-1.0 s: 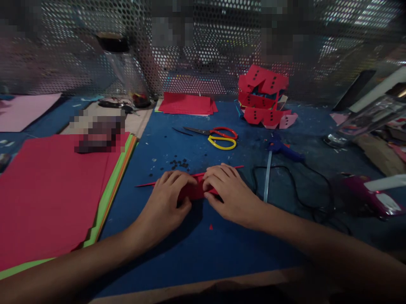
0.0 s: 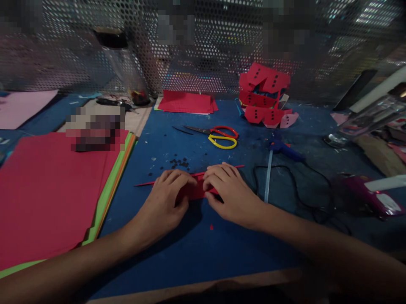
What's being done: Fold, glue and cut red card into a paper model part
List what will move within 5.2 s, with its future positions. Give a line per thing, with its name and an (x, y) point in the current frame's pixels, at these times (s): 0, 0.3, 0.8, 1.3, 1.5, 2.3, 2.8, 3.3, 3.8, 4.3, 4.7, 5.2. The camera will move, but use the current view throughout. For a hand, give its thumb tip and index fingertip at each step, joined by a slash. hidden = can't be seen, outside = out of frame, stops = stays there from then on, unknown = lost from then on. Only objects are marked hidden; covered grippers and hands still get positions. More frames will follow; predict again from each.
folded red card piece: (195, 187) (196, 186) (196, 187) (196, 188) (196, 188) (201, 185) (198, 187) (196, 190) (198, 184) (198, 178) (197, 178) (195, 183)
blue hot glue gun: (279, 146) (279, 146) (279, 146) (279, 146) (279, 146) (279, 146) (279, 146) (279, 146) (279, 146) (280, 146) (289, 147) (236, 176)
left hand: (183, 194)/(196, 187) (185, 195)/(196, 186) (190, 193)/(199, 185) (180, 195)/(198, 186) (176, 197)/(198, 187) (171, 201)/(196, 199) (182, 190)/(195, 194) (179, 178)/(183, 180) (176, 177)/(177, 178) (173, 176)/(175, 173) (171, 174)/(176, 172) (177, 175)/(182, 176)
right hand: (211, 192)/(206, 192) (210, 192)/(206, 192) (210, 192)/(206, 191) (218, 193)/(206, 192) (220, 193)/(206, 191) (213, 173)/(209, 173) (211, 172)/(211, 173) (213, 172)/(211, 173) (224, 165)/(222, 161) (287, 153)/(288, 144) (291, 154)/(291, 142) (230, 191)/(235, 186)

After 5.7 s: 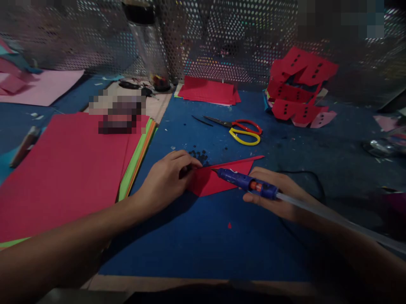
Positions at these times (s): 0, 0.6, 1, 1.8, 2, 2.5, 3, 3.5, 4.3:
blue hot glue gun: (251, 184) (249, 186) (241, 188) (236, 188) (235, 189) (236, 188) (238, 187) (240, 186) (246, 184)
left hand: (193, 169)/(201, 169) (190, 173)/(194, 171) stops
right hand: (244, 198)/(252, 194) (243, 198)/(255, 198) (235, 197)/(247, 198) (230, 199)/(244, 197) (232, 199)/(244, 198) (235, 201)/(246, 199) (237, 198)/(248, 199) (238, 198)/(252, 199) (244, 195)/(257, 197)

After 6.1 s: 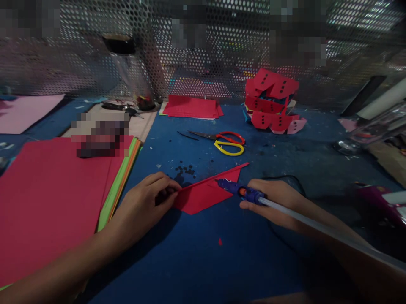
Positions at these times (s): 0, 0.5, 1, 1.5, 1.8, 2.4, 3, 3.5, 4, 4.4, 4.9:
blue hot glue gun: (242, 191) (244, 190) (244, 189) (255, 179) (291, 156) (282, 165) stops
left hand: (175, 191)/(179, 191) (175, 191)/(179, 191) (177, 191)/(179, 190) (176, 191)/(179, 190) (177, 190)/(178, 190) (176, 190)/(179, 191) (176, 190)/(182, 190) (177, 194)/(183, 195) (176, 200)/(185, 196) (179, 207)/(186, 198) (197, 239)/(202, 204)
right hand: (243, 203)/(258, 203) (244, 201)/(259, 201) (244, 201)/(260, 200) (248, 194)/(252, 193) (278, 161)/(283, 154) (280, 165)/(280, 158) (227, 182)/(224, 182) (231, 185)/(228, 189) (229, 185)/(225, 187) stops

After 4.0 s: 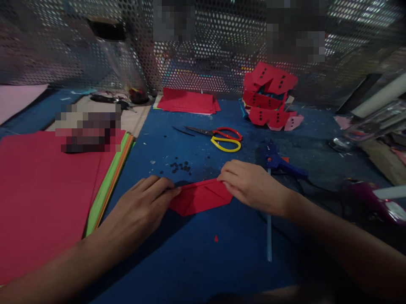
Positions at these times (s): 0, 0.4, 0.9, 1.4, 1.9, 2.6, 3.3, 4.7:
red and yellow handled scissors: (214, 135) (214, 135) (214, 135) (214, 135) (214, 135) (214, 135) (236, 143) (220, 158)
left hand: (171, 197)/(180, 194) (174, 205)/(181, 196) (192, 237)/(198, 202) (195, 234)/(197, 201) (195, 233)/(201, 202) (195, 228)/(201, 200) stops
right hand: (226, 182)/(221, 184) (224, 180)/(220, 183) (225, 180)/(219, 182) (225, 181)/(219, 183) (225, 180)/(219, 183) (228, 138)/(224, 133) (209, 161)/(217, 168) (197, 174)/(205, 176)

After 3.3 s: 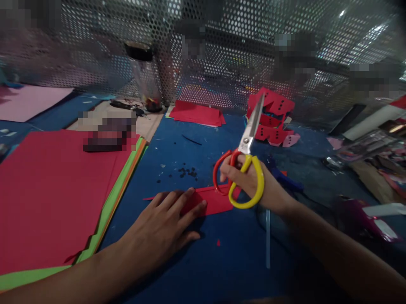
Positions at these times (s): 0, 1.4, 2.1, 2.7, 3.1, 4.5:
red and yellow handled scissors: (243, 154) (226, 166) (228, 165) (230, 163) (235, 162) (245, 159)
right hand: (220, 168)/(225, 174) (205, 179)/(211, 182) (207, 178)/(213, 183) (210, 174)/(215, 183) (215, 174)/(221, 182) (230, 176)/(237, 178)

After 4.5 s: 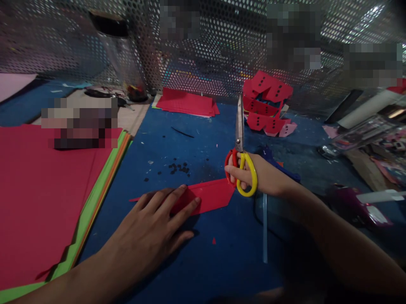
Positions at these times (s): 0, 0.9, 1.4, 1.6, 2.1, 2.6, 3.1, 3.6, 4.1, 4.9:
folded red card piece: (199, 197) (196, 197) (192, 199) (191, 199) (191, 199) (187, 200) (185, 202) (188, 200) (194, 199) (196, 198)
red and yellow handled scissors: (240, 152) (223, 160) (215, 165) (215, 164) (214, 163) (205, 166) (200, 166) (207, 165) (221, 162) (242, 159)
left hand: (188, 228)/(198, 203) (191, 228)/(198, 203) (190, 229)/(196, 204) (190, 228)/(196, 204) (187, 231)/(194, 205) (185, 232)/(190, 208) (183, 232)/(185, 209) (183, 233)/(189, 208) (181, 233)/(187, 210) (182, 234)/(192, 210)
right hand: (224, 171)/(232, 173) (199, 184)/(207, 177) (190, 187)/(199, 182) (190, 189)/(199, 183) (189, 187)/(197, 181) (180, 190)/(189, 186) (173, 191)/(185, 186) (184, 185)/(192, 183) (198, 179)/(206, 180) (218, 171)/(225, 175)

